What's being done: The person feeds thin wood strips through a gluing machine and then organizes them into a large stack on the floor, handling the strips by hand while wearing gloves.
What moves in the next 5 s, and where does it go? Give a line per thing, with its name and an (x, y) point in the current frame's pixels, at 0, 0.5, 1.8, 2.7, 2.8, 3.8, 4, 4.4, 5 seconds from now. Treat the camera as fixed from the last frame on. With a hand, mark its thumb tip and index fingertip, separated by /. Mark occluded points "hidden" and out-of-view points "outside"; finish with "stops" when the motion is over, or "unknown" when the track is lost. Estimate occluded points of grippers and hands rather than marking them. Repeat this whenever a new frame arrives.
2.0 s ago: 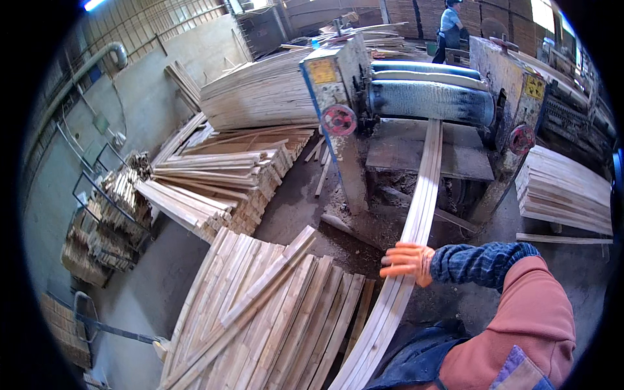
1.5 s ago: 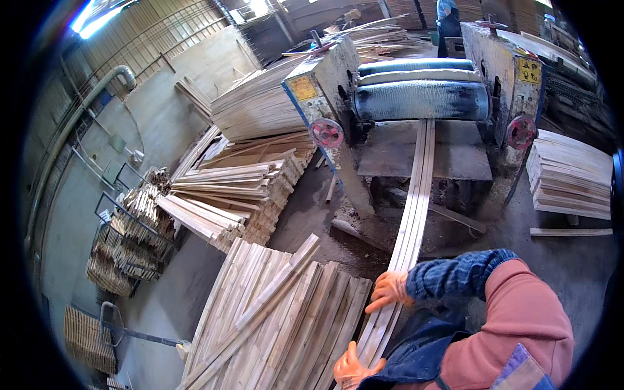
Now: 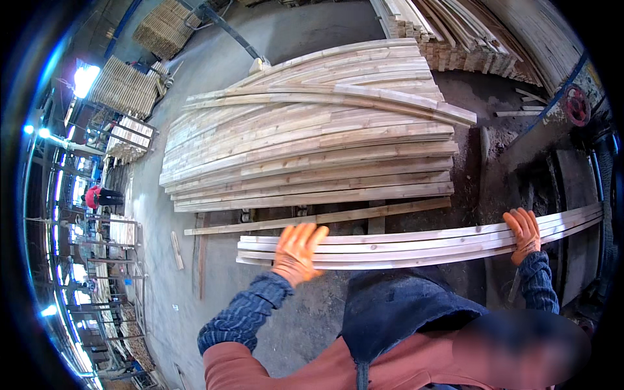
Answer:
bundle of pale wood strips: (419, 249) (474, 248) (553, 204) hidden hidden hidden hidden hidden hidden
bundle of pale wood strips: (312, 197) (312, 197) (312, 197) (370, 167) (366, 168) (270, 162) (307, 172) (409, 191) (549, 229)
left hand: (327, 267)/(329, 229) (393, 275)/(401, 239) (339, 208)/(338, 213) (323, 199)/(332, 202) (321, 202)/(331, 204) (300, 231)/(305, 211) (290, 246)/(305, 227) (286, 236)/(285, 219) (360, 212)/(365, 200)
right hand: (517, 248)/(508, 213) (444, 267)/(427, 235) (439, 226)/(447, 218) (463, 191)/(464, 194) (464, 193)/(465, 196) (372, 241)/(379, 227) (396, 252)/(396, 229) (412, 255)/(393, 218) (495, 236)/(494, 195)

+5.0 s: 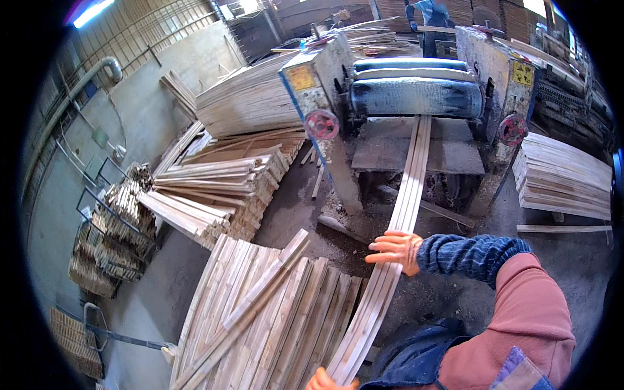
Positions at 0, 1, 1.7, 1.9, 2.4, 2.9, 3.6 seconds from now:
bundle of pale wood strips: (385, 278) (399, 257) (399, 284) (399, 291) (385, 324) (379, 300) (411, 210)
left hand: (331, 377)/(323, 370) outside/(333, 388) (394, 346)/(360, 336) outside (385, 373)/(353, 358) (380, 363)/(351, 349) (328, 372)/(333, 372)
right hand: (407, 264)/(370, 260) (420, 233)/(388, 237) (409, 281)/(374, 294) (415, 269)/(379, 288) (420, 249)/(385, 256) (404, 283)/(368, 289) (450, 229)/(449, 210)

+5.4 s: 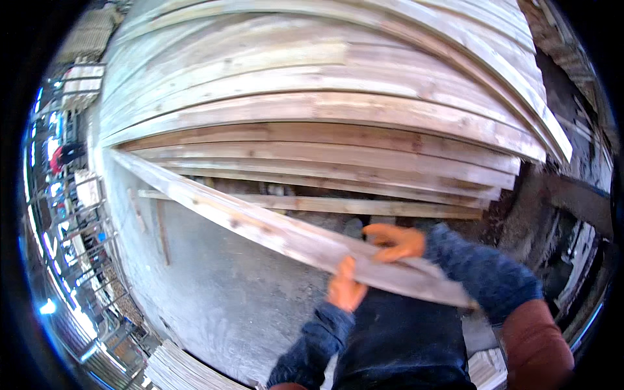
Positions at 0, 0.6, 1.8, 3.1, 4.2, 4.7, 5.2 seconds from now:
bundle of pale wood strips: (297, 241) (265, 352) (537, 368) (523, 365) (519, 378) (546, 364) (584, 329)
left hand: (367, 276)/(355, 257) (254, 314)/(263, 272) outside (484, 387)/(527, 363) outside/(488, 388) outside/(503, 383) (350, 257)/(342, 235)
right hand: (378, 260)/(371, 231) outside/(428, 337) (527, 366)/(553, 366) (515, 357)/(534, 355) (514, 373)/(533, 360) (519, 379)/(539, 372) (488, 326)/(504, 316)

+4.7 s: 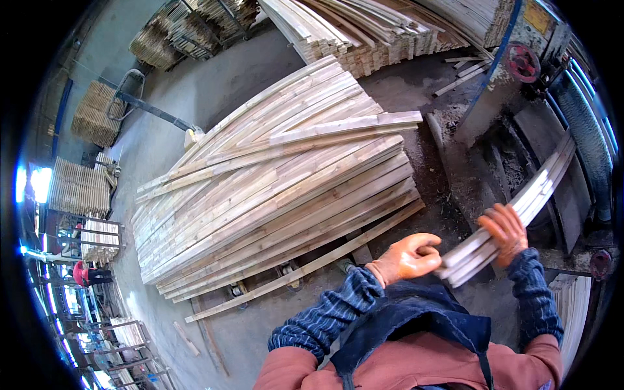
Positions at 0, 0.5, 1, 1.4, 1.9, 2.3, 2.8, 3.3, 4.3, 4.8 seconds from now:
bundle of pale wood strips: (517, 214) (541, 162) (541, 162) hidden hidden hidden hidden hidden hidden hidden
bundle of pale wood strips: (283, 199) (283, 199) (283, 199) (311, 206) (306, 215) (277, 274) (297, 270) (424, 263) (465, 220) (455, 218)
left hand: (435, 261)/(436, 242) (317, 249)/(316, 248) (280, 211)/(289, 219) (276, 204)/(283, 208) (281, 211)/(289, 211) (354, 268)/(351, 259) (269, 279)/(266, 256) (276, 291)/(274, 269) (394, 259)/(396, 236) (318, 295)/(309, 266)
right hand: (495, 243)/(486, 218) (451, 246)/(468, 234) (409, 149)/(421, 145) (414, 137)/(417, 137) (403, 144)/(411, 137) (296, 262)/(297, 255) (369, 266)/(369, 244) (411, 272)/(385, 242) (456, 244)/(442, 223) (510, 211)/(494, 189)

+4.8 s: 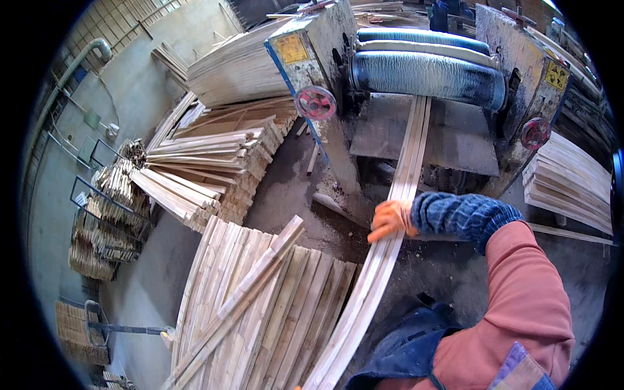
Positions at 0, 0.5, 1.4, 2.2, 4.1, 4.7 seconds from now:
bundle of pale wood strips: (378, 268) (361, 296) (355, 328) (398, 265) hidden hidden
bundle of pale wood strips: (279, 314) (279, 314) (279, 314) (279, 314) (266, 312) (253, 337)
left hand: outside (356, 346)/(330, 332) (351, 371)/(321, 357) (370, 349)/(365, 338) (265, 356)/(275, 354) (268, 362)/(272, 353)
right hand: (403, 229)/(367, 238) (370, 310)/(329, 321) (391, 242)/(356, 242) (408, 272)/(365, 276) (306, 234)/(311, 238) (316, 237)/(320, 235)

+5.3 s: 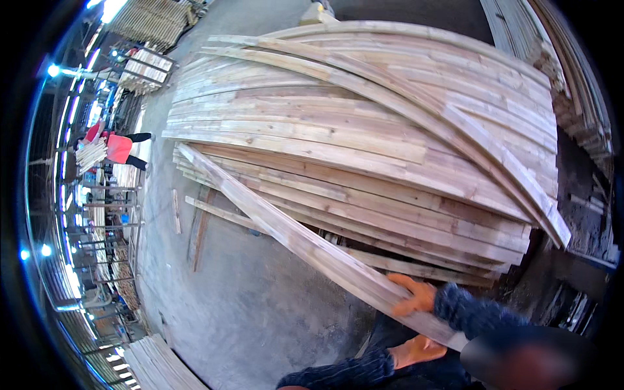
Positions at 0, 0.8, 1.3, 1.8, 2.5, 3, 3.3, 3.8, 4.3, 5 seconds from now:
bundle of pale wood strips: (327, 258) outside hidden hidden hidden outside outside outside outside hidden
left hand: (436, 352)/(444, 341) (322, 292)/(338, 273) (389, 366)/(411, 360) outside/(484, 379) (378, 369)/(384, 362) outside/(480, 388) outside outside (431, 370)/(435, 347) (385, 272)/(380, 276)
right hand: (395, 314)/(391, 275) outside/(469, 362) outside/(531, 385) outside/(504, 383) outside/(545, 378) outside outside/(512, 384) outside outside (482, 341)/(493, 336)

